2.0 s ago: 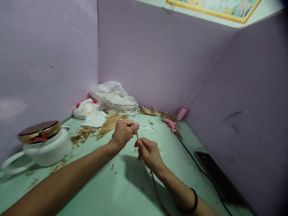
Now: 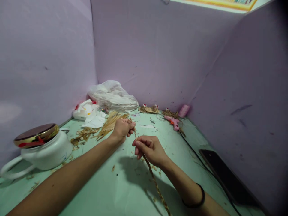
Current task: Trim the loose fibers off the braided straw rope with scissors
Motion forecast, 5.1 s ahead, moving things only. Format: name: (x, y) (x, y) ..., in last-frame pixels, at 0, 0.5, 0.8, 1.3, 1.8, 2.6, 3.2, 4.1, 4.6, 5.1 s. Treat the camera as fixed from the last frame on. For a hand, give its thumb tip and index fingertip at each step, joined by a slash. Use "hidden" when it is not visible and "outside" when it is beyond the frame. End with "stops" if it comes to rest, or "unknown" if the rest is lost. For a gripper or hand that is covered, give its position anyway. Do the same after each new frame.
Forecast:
braided straw rope: (149, 165) (146, 165) (155, 171) (157, 172) (151, 165) (152, 163) (160, 163) (166, 166) stops
black-handled scissors: (125, 135) (125, 135) (125, 135) (125, 135) hidden hidden (128, 134) (144, 132) stops
left hand: (137, 123)/(133, 126) (129, 117)/(129, 118) (128, 118)/(130, 117) (149, 138)/(145, 141) (142, 129)/(139, 132) (144, 129)/(141, 134) (121, 139)/(124, 137) (138, 138)/(142, 133) (134, 138)/(141, 133) (135, 138)/(142, 134)
right hand: (134, 141)/(133, 147) (141, 151)/(136, 152) (141, 153)/(140, 154) (147, 145)/(143, 148) (147, 151)/(140, 155) (147, 149)/(142, 148) (154, 141)/(153, 139) (159, 140)/(157, 134) stops

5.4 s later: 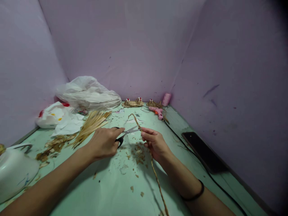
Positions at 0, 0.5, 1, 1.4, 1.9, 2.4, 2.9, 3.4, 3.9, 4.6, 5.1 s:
braided straw rope: (152, 161) (152, 161) (149, 158) (136, 163) (131, 162) (131, 162) (128, 160) (133, 159) (133, 161) (130, 158) (135, 154)
black-handled scissors: (125, 133) (124, 132) (105, 133) (89, 138) (89, 138) (89, 138) (89, 138) (89, 138) (89, 138) (89, 138) (98, 136)
left hand: (117, 141)/(125, 130) (115, 139)/(125, 130) (102, 139)/(101, 140) (131, 133)/(128, 138) (122, 129)/(121, 130) (121, 128)/(121, 129) (118, 126)/(118, 127) (123, 130)/(124, 133) (128, 137)/(126, 138) (122, 129)/(119, 132) (115, 127)/(111, 136)
right hand: (140, 134)/(140, 129) (140, 133)/(139, 129) (139, 133)/(140, 130) (129, 142)/(130, 140) (126, 153)/(121, 150) (127, 158)/(123, 151) (127, 162)/(123, 158) (128, 157)/(127, 154) (127, 157)/(129, 155) (128, 159)/(124, 156) (130, 150)/(127, 144)

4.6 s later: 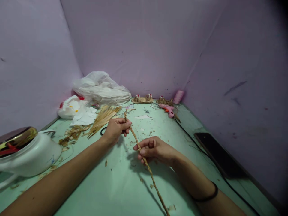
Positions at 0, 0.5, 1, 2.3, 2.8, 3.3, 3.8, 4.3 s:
braided straw rope: (141, 151) (146, 148) (151, 145) (163, 144) (163, 144) (161, 143) (141, 144) (134, 137)
black-handled scissors: (105, 129) (111, 128) (116, 127) (140, 132) (138, 131) (115, 140) (103, 138) (103, 138)
left hand: (134, 123)/(131, 126) (126, 121)/(122, 129) (109, 134)/(113, 132) (131, 138)/(137, 132) (128, 137)/(135, 135) (107, 137)/(110, 140) (137, 125)/(133, 127) (128, 119)/(124, 121)
right hand: (140, 152)/(135, 148) (142, 144)/(138, 138) (144, 136)/(143, 134) (155, 127)/(154, 125) (155, 127)/(154, 125) (153, 127)/(155, 126) (138, 140)/(136, 141) (136, 144)/(135, 143)

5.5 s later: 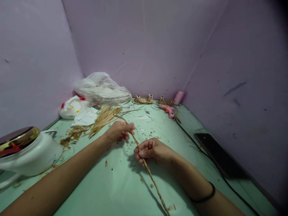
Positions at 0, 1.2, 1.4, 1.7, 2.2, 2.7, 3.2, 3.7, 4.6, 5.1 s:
braided straw rope: (136, 142) (145, 136) (147, 134) (152, 128) (154, 127) (154, 127) (154, 126) (143, 130) (133, 136) (137, 133)
black-handled scissors: hidden (113, 142) (114, 141) (124, 135) (136, 131) (136, 131) (120, 137) (122, 147) stops
left hand: (135, 126)/(134, 129) (105, 142)/(111, 141) (106, 143)/(112, 140) (117, 139)/(124, 136) (127, 137)/(134, 130) (127, 135)/(135, 128) (110, 138)/(112, 142) (140, 133)/(132, 142) (135, 125)/(130, 127) (136, 124)/(132, 128)
right hand: (139, 156)/(136, 152) (140, 141)/(141, 136) (143, 138)/(143, 134) (148, 133)/(150, 131) (150, 131)/(152, 129) (149, 132)/(151, 129) (150, 131)/(151, 128) (138, 141)/(140, 140) (139, 151)/(134, 148) (139, 145)/(137, 144)

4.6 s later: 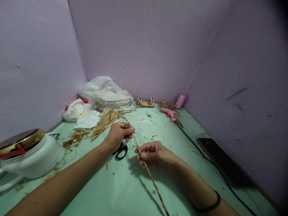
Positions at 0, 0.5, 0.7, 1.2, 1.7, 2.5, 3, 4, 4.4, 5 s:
braided straw rope: (135, 140) (139, 137) (142, 127) (137, 138) (138, 140) (147, 130) (151, 128) stops
black-handled scissors: (123, 147) (123, 147) (123, 147) (123, 147) (123, 147) (127, 142) (126, 142) (138, 134) stops
left hand: (137, 129)/(132, 131) (138, 127)/(134, 132) (145, 134)/(143, 141) (140, 131)/(138, 132) (137, 131)/(133, 132) (128, 148)/(127, 143) (118, 149)/(120, 148) (130, 141)/(136, 135) (130, 142)/(137, 134) (130, 139)/(138, 133)
right hand: (141, 156)/(136, 152) (141, 149)/(139, 148) (141, 145)/(141, 147) (143, 155)/(139, 154) (141, 157)/(141, 155) (148, 140)/(148, 138) (152, 136)/(152, 134) (155, 134)/(154, 131) stops

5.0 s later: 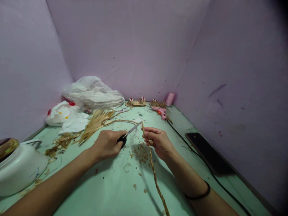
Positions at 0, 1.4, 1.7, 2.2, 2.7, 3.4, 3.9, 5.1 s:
braided straw rope: (143, 128) (126, 141) (129, 137) (127, 140) (125, 139) (125, 139) (124, 140) (128, 142)
black-handled scissors: (126, 135) (109, 148) stops
left hand: (120, 140)/(129, 134) (123, 128)/(120, 131) (126, 128)/(127, 132) (128, 132)/(127, 134) (122, 128)/(122, 129) (121, 126)/(119, 128) (120, 125)/(119, 126) (131, 132)/(130, 138)
right hand: (144, 134)/(143, 130) (129, 158)/(129, 156) (129, 150)/(128, 149) (129, 158)/(127, 155) (127, 156)/(125, 150) (129, 152)/(125, 151) (129, 159)/(127, 156) (127, 154)/(128, 155)

